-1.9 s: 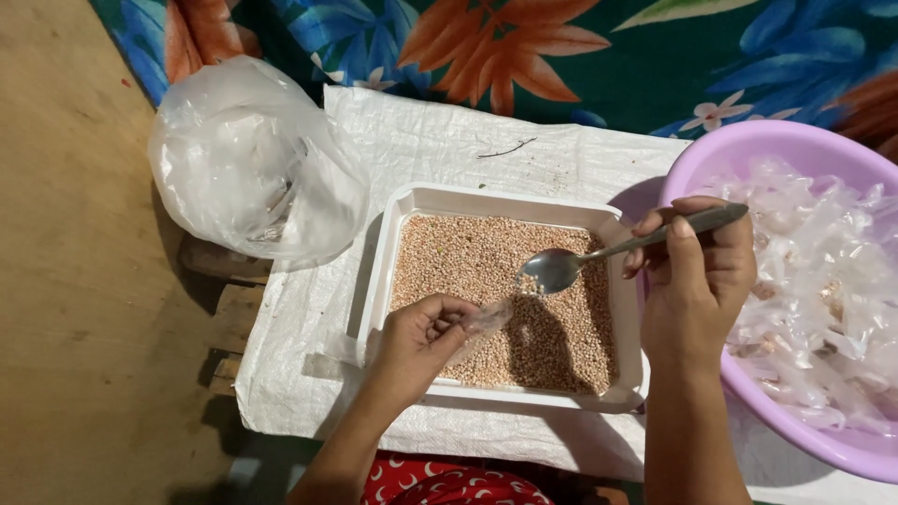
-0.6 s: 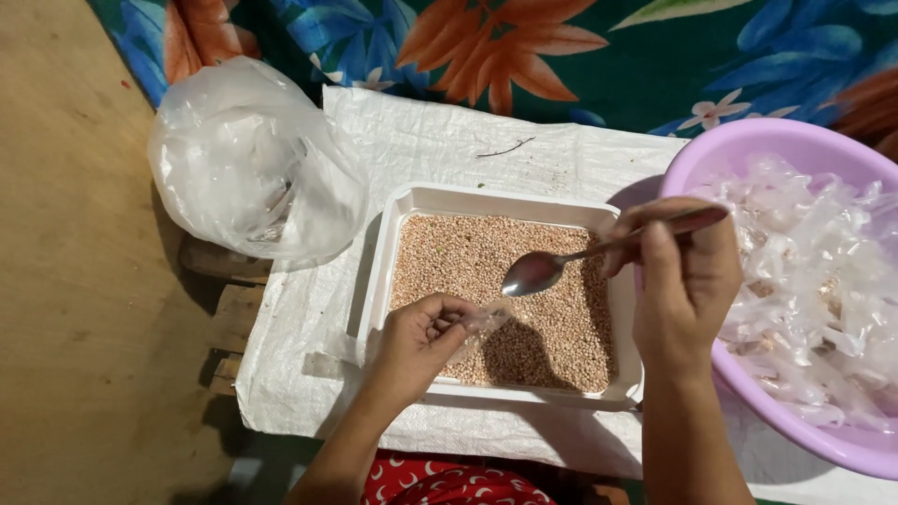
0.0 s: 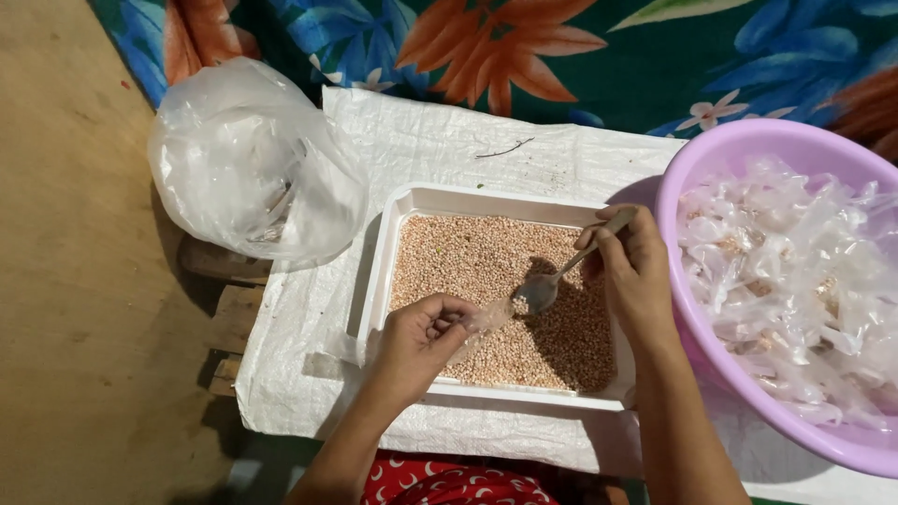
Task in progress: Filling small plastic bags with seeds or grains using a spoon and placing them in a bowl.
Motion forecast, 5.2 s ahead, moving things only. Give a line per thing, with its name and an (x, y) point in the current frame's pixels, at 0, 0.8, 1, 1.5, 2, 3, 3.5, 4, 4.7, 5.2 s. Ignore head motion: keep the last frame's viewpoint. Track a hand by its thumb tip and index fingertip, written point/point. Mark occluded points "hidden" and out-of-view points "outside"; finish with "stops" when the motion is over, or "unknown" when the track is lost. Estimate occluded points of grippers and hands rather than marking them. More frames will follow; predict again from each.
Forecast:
metal spoon: (571, 264) (599, 255) (562, 284) (599, 256) (596, 258) (584, 262) (560, 278) (575, 254) (594, 248) (592, 254)
right hand: (600, 231)/(598, 214) (647, 238)/(642, 234) (582, 258)/(578, 251) (652, 219)/(651, 203) (649, 240)/(643, 234) (632, 243)/(626, 231) (587, 245)/(581, 231) (614, 224)/(607, 210) (644, 210)/(641, 194) (608, 249)/(592, 245)

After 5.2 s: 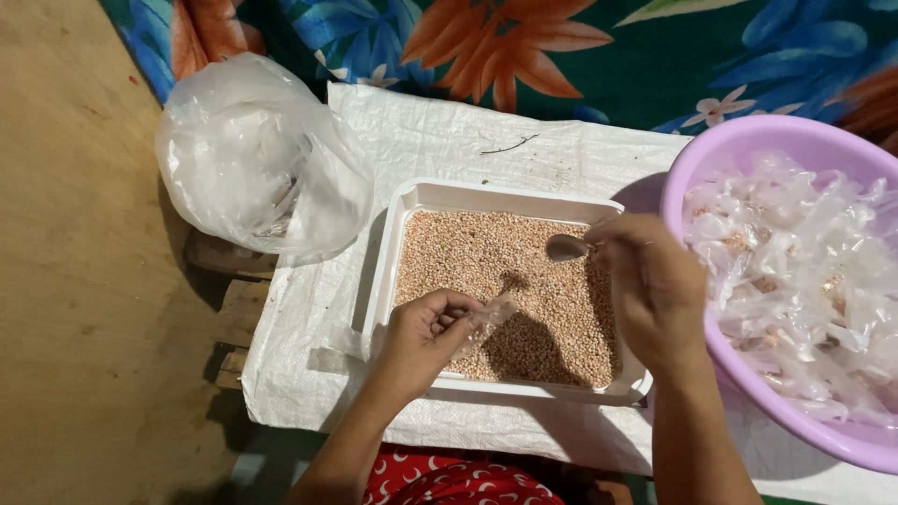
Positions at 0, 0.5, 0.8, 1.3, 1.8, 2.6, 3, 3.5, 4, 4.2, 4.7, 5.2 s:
metal spoon: (596, 248) (534, 315) (529, 310) stops
small clear plastic bag: (478, 320) (480, 321) (480, 323) (484, 324) (500, 296) (542, 240) (616, 203) (591, 232) (555, 247) (618, 236) (547, 294) (621, 254)
left hand: (473, 323)/(478, 313) (477, 324)/(483, 313) (477, 325)/(481, 313) (481, 328)/(486, 316) (487, 340)/(484, 335) (479, 314)/(471, 274) (478, 319)/(476, 285) (477, 321)/(479, 293) stops
right hand: (612, 244)/(596, 241) (542, 334)/(526, 303) (522, 288)/(518, 281) (522, 285)/(519, 277) (550, 261)/(551, 259) (621, 177)/(625, 186) (674, 160)/(670, 169) (678, 191)/(679, 193) (676, 234)/(673, 227) (709, 210)/(721, 215) (616, 260)/(605, 251) (712, 223)/(725, 221)

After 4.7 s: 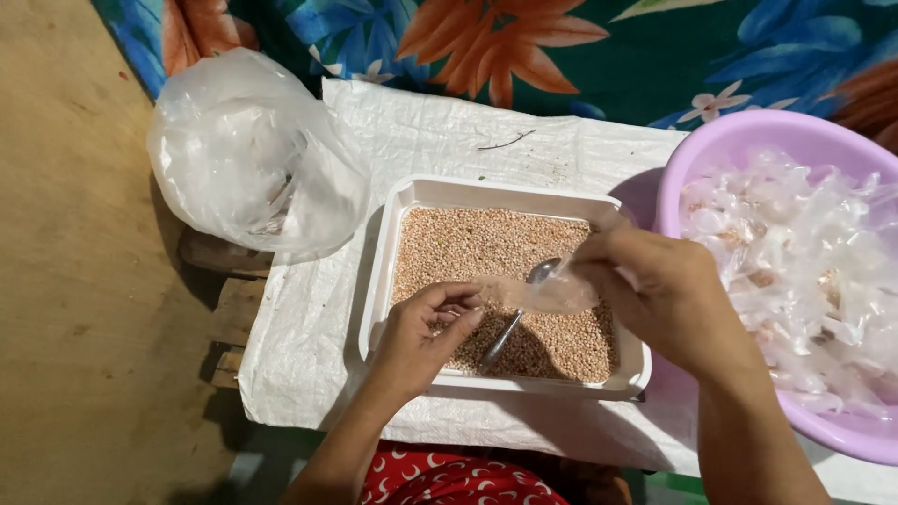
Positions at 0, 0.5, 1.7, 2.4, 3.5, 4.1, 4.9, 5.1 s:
small clear plastic bag: (544, 292) (618, 252) (519, 389) (530, 397) (597, 282) (563, 341) (537, 320) (503, 280)
left hand: (476, 320)/(480, 295) (476, 321)/(478, 294) (505, 307)/(517, 281) (446, 308)/(468, 276) (539, 338)/(548, 356) (515, 352)/(508, 331) (534, 316)/(530, 309) (510, 279)/(508, 280)
right hand: (613, 258)/(602, 249) (709, 221)/(721, 219) (603, 297)/(592, 306) (515, 366)/(511, 360) (531, 302)/(511, 319) (722, 265)/(667, 342) (639, 255)/(594, 275) (555, 286)/(565, 256)

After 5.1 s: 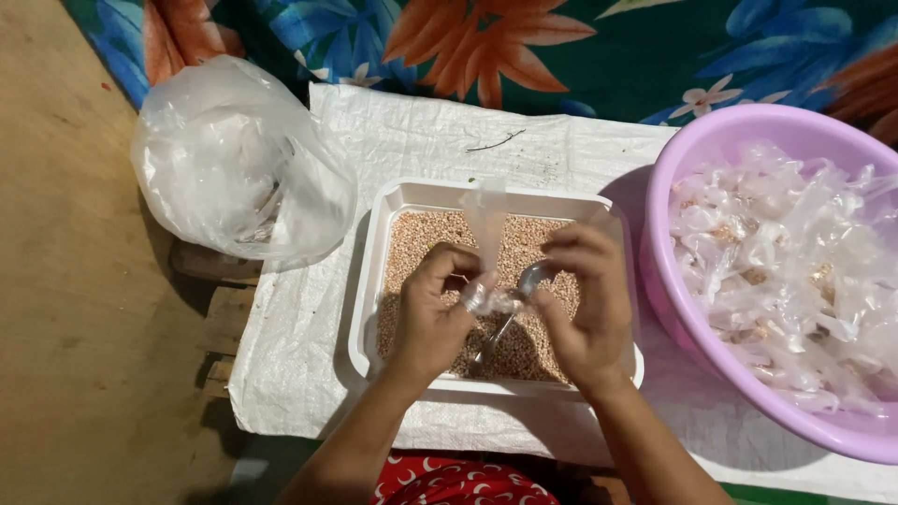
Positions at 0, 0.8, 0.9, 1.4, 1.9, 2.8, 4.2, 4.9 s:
metal spoon: (515, 309) (515, 309) (515, 309) (515, 309) (515, 309) (515, 309) (515, 309) (500, 322)
small clear plastic bag: (487, 281) (499, 281) (498, 282) (481, 285) (514, 276) hidden hidden hidden
small clear plastic bag: hidden hidden hidden hidden hidden hidden (431, 258) (385, 248)
left hand: (494, 280)/(492, 280) (503, 292)/(505, 294) (498, 288)/(505, 291) (473, 281)/(479, 281) (499, 310)/(493, 278) (288, 216)/(272, 202) (439, 258)/(422, 248) (384, 245)/(392, 245)
right hand: (537, 287)/(547, 256) (516, 280)/(518, 278) (506, 289)/(508, 281) (498, 310)/(493, 308) (539, 286)/(536, 281) (528, 326)/(526, 311) (524, 319)/(524, 288) (533, 305)/(518, 298)

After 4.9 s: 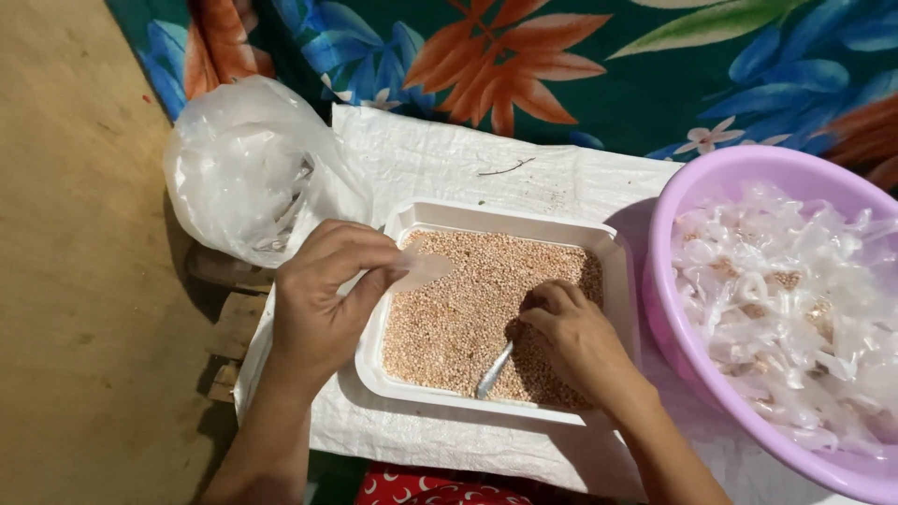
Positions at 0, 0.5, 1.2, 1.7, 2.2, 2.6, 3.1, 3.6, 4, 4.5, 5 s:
metal spoon: (511, 346) (527, 333) (554, 310) (601, 279) (557, 309) (585, 290) (551, 341) (542, 337) stops
small clear plastic bag: (407, 268) (457, 317) (462, 326) (467, 333) (465, 333) (467, 332) (470, 328) (525, 238) (534, 297) (607, 254) (602, 245)
left hand: (406, 265)/(414, 266) (461, 322)/(460, 303) (465, 327)/(465, 320) (472, 336)/(464, 322) (469, 334)/(463, 329) (472, 335)/(460, 331) (467, 328)/(457, 325) (538, 281)/(530, 245) (549, 342)/(544, 253) (545, 314)/(551, 338) (507, 338)/(513, 370)
right hand: (542, 331)/(527, 323) (539, 322)/(538, 317) (550, 315)/(531, 311) (598, 277)/(580, 268) (557, 317)/(542, 317) (588, 285)/(570, 279) (558, 327)/(532, 303) (565, 204)/(569, 204) (560, 275)/(553, 271) (706, 147)/(718, 164) (739, 180)/(719, 179)

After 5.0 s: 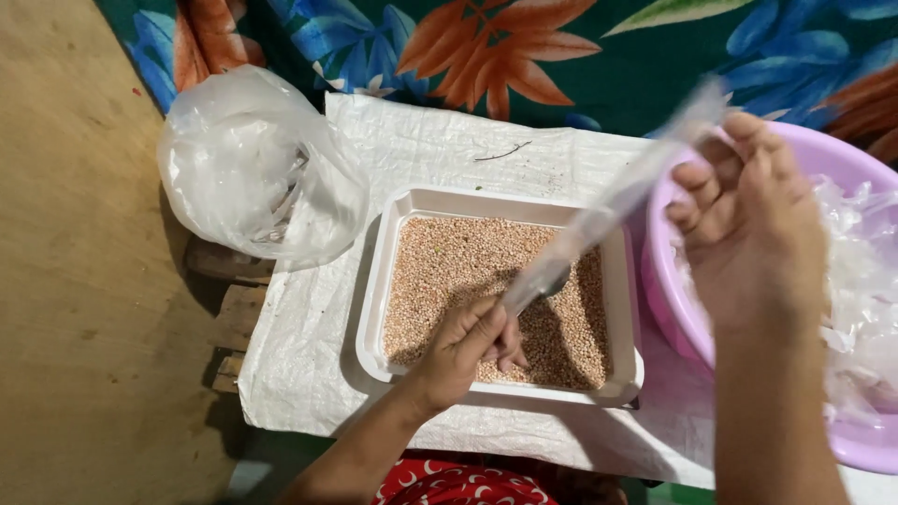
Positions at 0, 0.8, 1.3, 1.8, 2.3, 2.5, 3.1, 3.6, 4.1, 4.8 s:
small clear plastic bag: (596, 222) (551, 328) (516, 368) (508, 318) (504, 307) (506, 336) (506, 288) (513, 304) (508, 301) hidden
left hand: (504, 317)/(511, 348) (509, 356)/(499, 337) (541, 363)/(553, 330) (526, 325)/(520, 313) (509, 313)/(511, 309) (523, 338)/(523, 319) (504, 298)/(502, 285) (515, 327)/(513, 322) (503, 316)/(504, 315) (322, 227)/(324, 210)
right hand: (730, 151)/(711, 150) (701, 257)/(644, 312) (562, 308)/(553, 339) (550, 320)/(562, 272) (513, 334)/(521, 311) (531, 322)/(533, 320) (500, 326)/(509, 310) (531, 311)/(532, 311) (519, 331)/(517, 325) (714, 297)/(737, 291)

